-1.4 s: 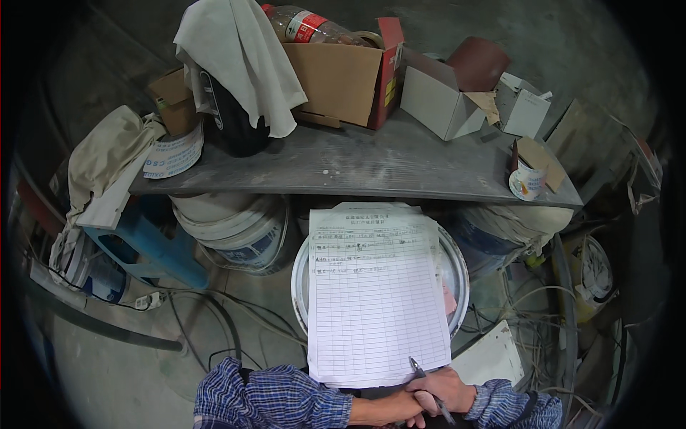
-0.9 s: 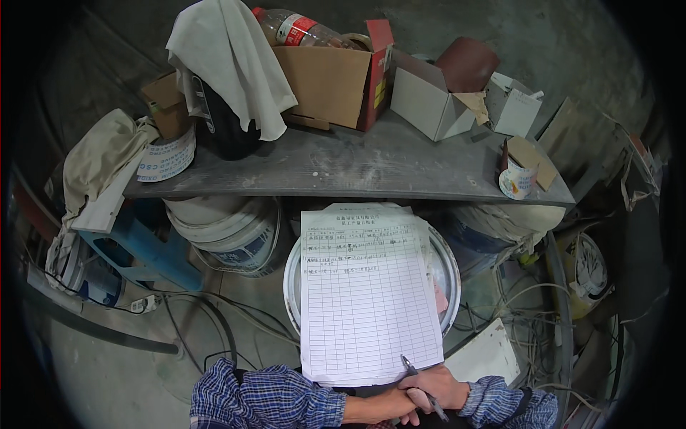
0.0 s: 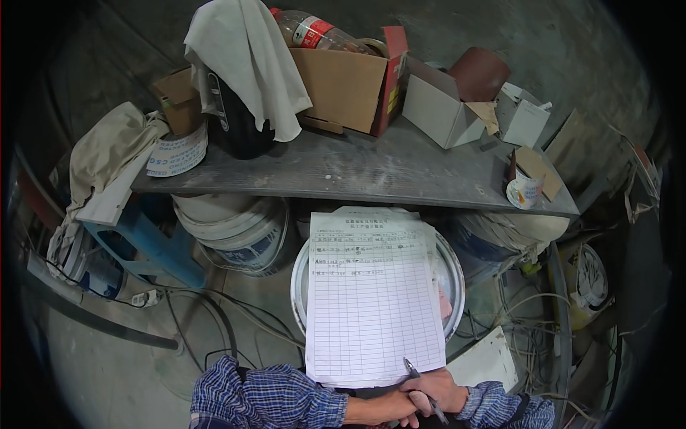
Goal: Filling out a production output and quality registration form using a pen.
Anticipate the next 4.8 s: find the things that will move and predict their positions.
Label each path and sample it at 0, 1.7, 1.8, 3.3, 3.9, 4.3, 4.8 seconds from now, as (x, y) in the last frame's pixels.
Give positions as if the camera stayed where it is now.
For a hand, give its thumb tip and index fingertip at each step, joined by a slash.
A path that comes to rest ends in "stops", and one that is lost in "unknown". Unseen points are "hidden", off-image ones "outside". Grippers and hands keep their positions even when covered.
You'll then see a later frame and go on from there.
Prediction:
clear pen with black grip: (426, 391) (426, 392) (426, 392) (484, 396) (482, 398) (475, 393) (473, 393)
left hand: (429, 396)/(428, 408) (415, 406)/(418, 414) (415, 406)/(417, 414) (443, 407)/(440, 409) stops
right hand: (412, 390)/(403, 388) (411, 394)/(403, 388) (410, 394)/(403, 387) (491, 377)/(472, 395) (476, 384)/(461, 401) (469, 381)/(449, 391) (462, 383)/(440, 388)

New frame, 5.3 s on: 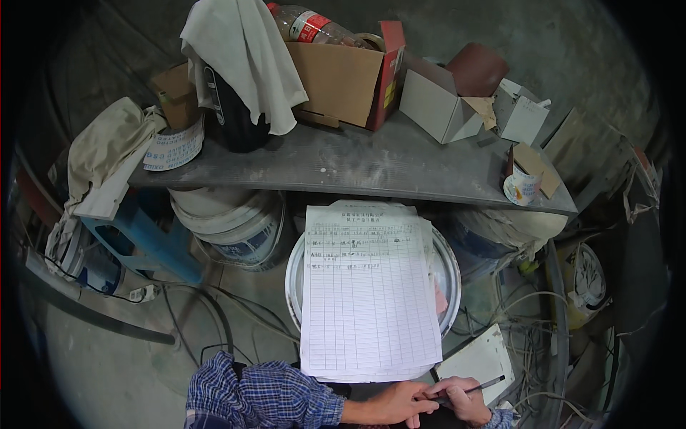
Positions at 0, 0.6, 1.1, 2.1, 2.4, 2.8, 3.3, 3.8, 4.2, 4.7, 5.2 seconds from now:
clear pen with black grip: (465, 391) (467, 381) (464, 380) (469, 382) (472, 384) (470, 388) (465, 384) (455, 403) (434, 405) (431, 405) (426, 408)
left hand: (433, 405)/(428, 409) (437, 401)/(434, 401) (435, 404)/(430, 412) (437, 402)/(432, 419) (441, 402)/(432, 418) (447, 400)/(434, 417) (444, 389)/(438, 405) outside/(413, 423) (439, 420)/(411, 421) (429, 408)/(415, 411) (441, 412)/(440, 403)
right hand: (443, 386)/(430, 392) (466, 380)/(450, 382) (454, 382)/(447, 385) (462, 384)/(455, 384) (467, 384)/(454, 387) (494, 372)/(485, 378) (477, 381)/(477, 381) (465, 392)/(461, 393) (441, 403)/(436, 400) (439, 405)/(435, 401) (446, 396)/(440, 400)

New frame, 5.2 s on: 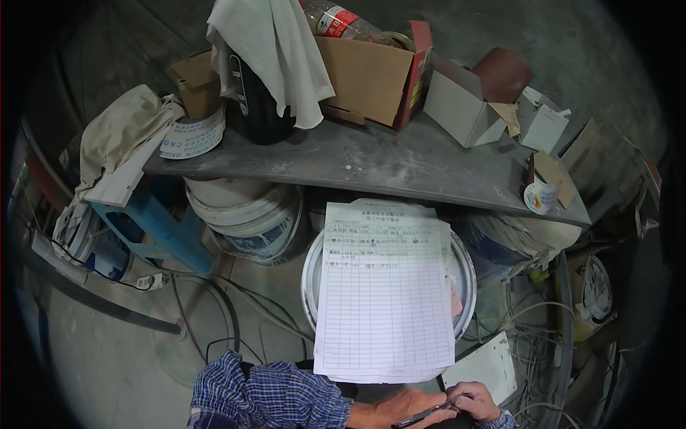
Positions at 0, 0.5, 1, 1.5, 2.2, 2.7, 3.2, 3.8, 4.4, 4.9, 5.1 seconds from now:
clear pen with black grip: (432, 411) (461, 307) (429, 294) (415, 302) (415, 301) (429, 296) (427, 297) (422, 299) (425, 300) (433, 294) (434, 294)
left hand: (448, 416)/(446, 407) outside outside outside outside outside stops
right hand: (453, 399)/(446, 404) (492, 328)/(482, 317) (442, 326)/(439, 316) (426, 336)/(422, 325) (423, 337)/(421, 323) (436, 323)/(435, 314) (433, 325)/(433, 316) (429, 326)/(428, 314) (432, 328)/(431, 318) (440, 320)/(438, 312) (440, 320)/(439, 312)

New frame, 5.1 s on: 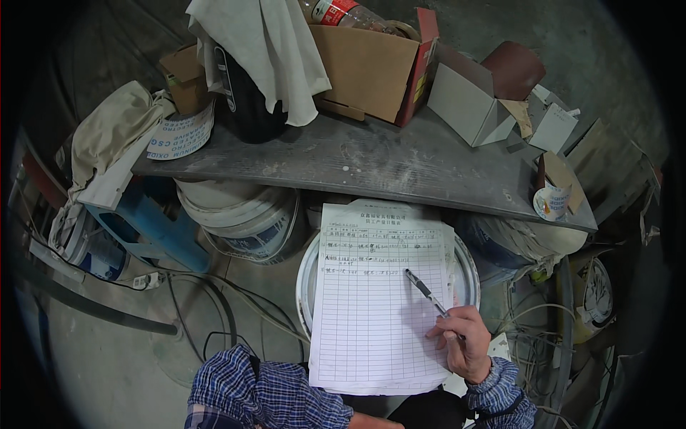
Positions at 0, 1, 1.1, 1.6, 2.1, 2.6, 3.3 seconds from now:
right hand: (441, 330)/(440, 322) (440, 329)/(440, 323) (439, 330)/(439, 324) (431, 338)/(432, 328) (419, 353)/(421, 336) (416, 354)/(419, 325) (415, 354)/(418, 326)

